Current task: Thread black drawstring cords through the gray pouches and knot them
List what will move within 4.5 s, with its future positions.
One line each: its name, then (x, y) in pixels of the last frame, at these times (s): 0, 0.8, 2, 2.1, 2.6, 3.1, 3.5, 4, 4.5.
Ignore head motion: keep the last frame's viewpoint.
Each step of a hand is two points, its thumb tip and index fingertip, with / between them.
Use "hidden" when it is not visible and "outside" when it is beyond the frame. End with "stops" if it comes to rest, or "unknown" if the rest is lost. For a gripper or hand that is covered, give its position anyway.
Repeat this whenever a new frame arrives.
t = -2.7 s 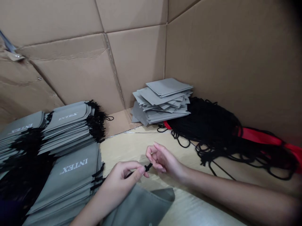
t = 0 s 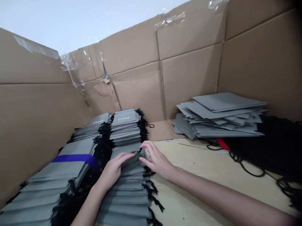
bundle of gray drawstring pouches: (126, 188) (126, 188) (126, 185) (126, 186) (126, 186) (125, 186) (126, 185) (126, 183) (127, 182)
left hand: (121, 163)/(135, 155) (121, 161)/(129, 149) (130, 174)/(135, 164) (131, 176)/(135, 164) (130, 173)/(133, 165) (129, 174)/(131, 169) (130, 178)/(132, 170) (129, 176)/(133, 169) (131, 181)/(133, 172)
right hand: (141, 158)/(138, 148) (138, 157)/(138, 157) (142, 171)/(139, 166) (140, 166)/(141, 164) (140, 166)/(139, 165) (141, 174)/(135, 163) (140, 184)/(133, 165) (141, 187)/(133, 166) (143, 188)/(133, 167)

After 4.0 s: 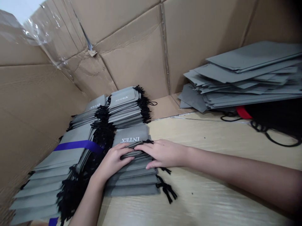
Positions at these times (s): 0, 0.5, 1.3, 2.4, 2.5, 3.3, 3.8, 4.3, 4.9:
bundle of gray drawstring pouches: (132, 162) (133, 161) (132, 161) (137, 141) stops
left hand: (133, 157)/(137, 151) (135, 162)/(138, 153) (134, 164)/(137, 156) (120, 102)/(121, 95) (123, 104)/(124, 98) (126, 99)/(130, 97) (121, 99)/(119, 101) (124, 100)/(128, 95) (124, 100)/(127, 96)
right hand: (146, 168)/(135, 148) (149, 168)/(136, 150) (155, 188)/(133, 154) (135, 92)/(132, 89) (136, 91)/(133, 89) (133, 96)/(130, 99) (135, 95)/(132, 92) (135, 88)/(132, 88) (135, 93)/(140, 99)

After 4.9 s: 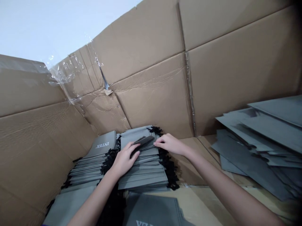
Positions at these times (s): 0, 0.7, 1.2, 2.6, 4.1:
small batch of gray drawstring pouches: (142, 142) (137, 136) (140, 140) (142, 142) (136, 141)
left hand: (138, 151)/(142, 145) (131, 146)/(128, 149) (135, 150)/(136, 147) (128, 154)/(138, 148) (134, 155)/(141, 145)
right hand: (153, 143)/(158, 151) (152, 151)/(150, 150) (151, 140)/(149, 138) (157, 143)/(157, 146) (165, 147)/(160, 151)

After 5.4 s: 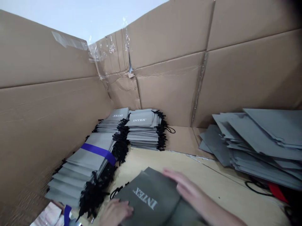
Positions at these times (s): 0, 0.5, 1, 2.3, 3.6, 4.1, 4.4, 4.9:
bundle of gray drawstring pouches: (151, 200) (139, 169) (139, 168) (143, 167) (148, 173) (142, 169) (140, 171) (140, 175)
right hand: (177, 190)/(163, 175) (166, 168)/(165, 141) (173, 171)/(162, 138) (167, 138)/(158, 140) (167, 145)/(156, 153) (165, 165)/(167, 146) (168, 167)/(156, 150) (174, 169)/(162, 152)

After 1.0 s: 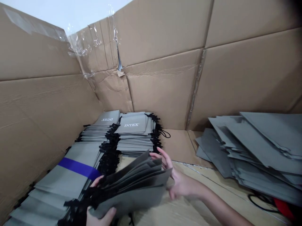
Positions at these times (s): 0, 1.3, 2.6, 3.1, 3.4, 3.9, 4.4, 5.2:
bundle of gray drawstring pouches: (131, 187) (135, 184) (142, 191) (134, 188) (132, 191) (131, 200) (129, 187) (132, 188)
right hand: (173, 201)/(157, 149) (163, 152)/(153, 155) (163, 159)/(150, 169) (163, 190)/(163, 159) (166, 194)/(151, 165) (175, 200)/(158, 171) (163, 156)/(151, 162) (154, 160)/(143, 174)

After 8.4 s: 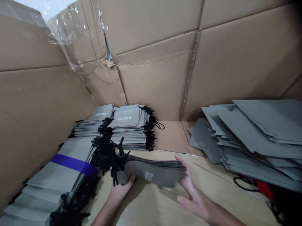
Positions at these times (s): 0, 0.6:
left hand: (133, 174)/(128, 171) (131, 182)/(126, 175)
right hand: (176, 187)/(176, 155) (176, 162)/(177, 147)

